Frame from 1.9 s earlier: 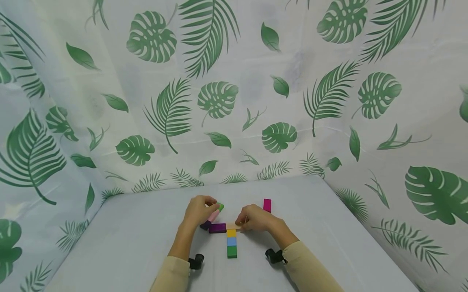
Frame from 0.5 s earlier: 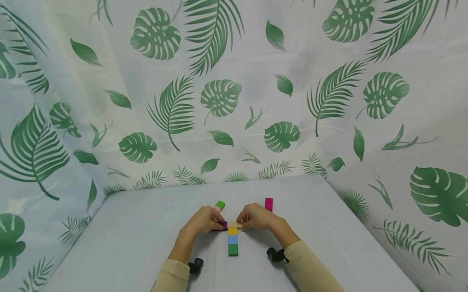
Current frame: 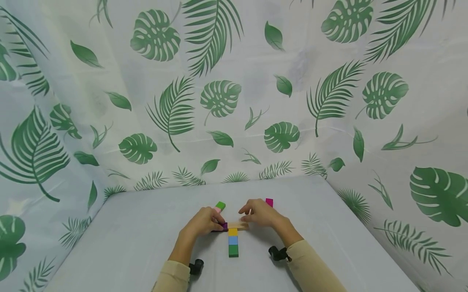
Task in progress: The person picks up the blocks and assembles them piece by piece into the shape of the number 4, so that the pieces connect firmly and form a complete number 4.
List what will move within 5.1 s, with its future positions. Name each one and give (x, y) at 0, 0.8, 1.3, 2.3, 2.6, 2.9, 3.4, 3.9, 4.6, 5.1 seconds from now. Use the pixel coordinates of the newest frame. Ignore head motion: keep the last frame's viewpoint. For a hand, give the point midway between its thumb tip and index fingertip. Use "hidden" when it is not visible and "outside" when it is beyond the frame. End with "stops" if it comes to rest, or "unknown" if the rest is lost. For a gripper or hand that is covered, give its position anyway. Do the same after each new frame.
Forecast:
magenta rectangular block: (269, 204) (269, 204) (269, 204) (269, 206) (268, 206) (268, 206) (267, 206) (262, 207) (254, 210) (250, 212)
right hand: (248, 217) (260, 204) (267, 201) (276, 204) (275, 205) (275, 205) (274, 205) (269, 207) (262, 209) (258, 211)

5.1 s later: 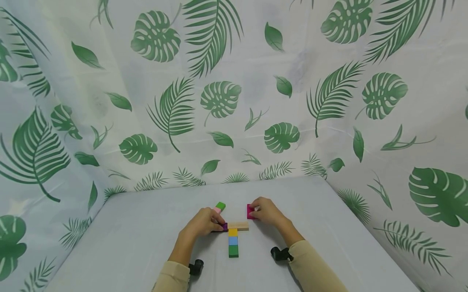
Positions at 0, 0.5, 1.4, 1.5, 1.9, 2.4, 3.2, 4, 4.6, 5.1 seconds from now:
magenta rectangular block: (250, 212) (247, 212) (242, 212) (241, 211) (238, 211) (238, 212) (236, 213) stops
right hand: (258, 211) (255, 212) (249, 210) (248, 210) (246, 210) (246, 211) (243, 212) (241, 213) stops

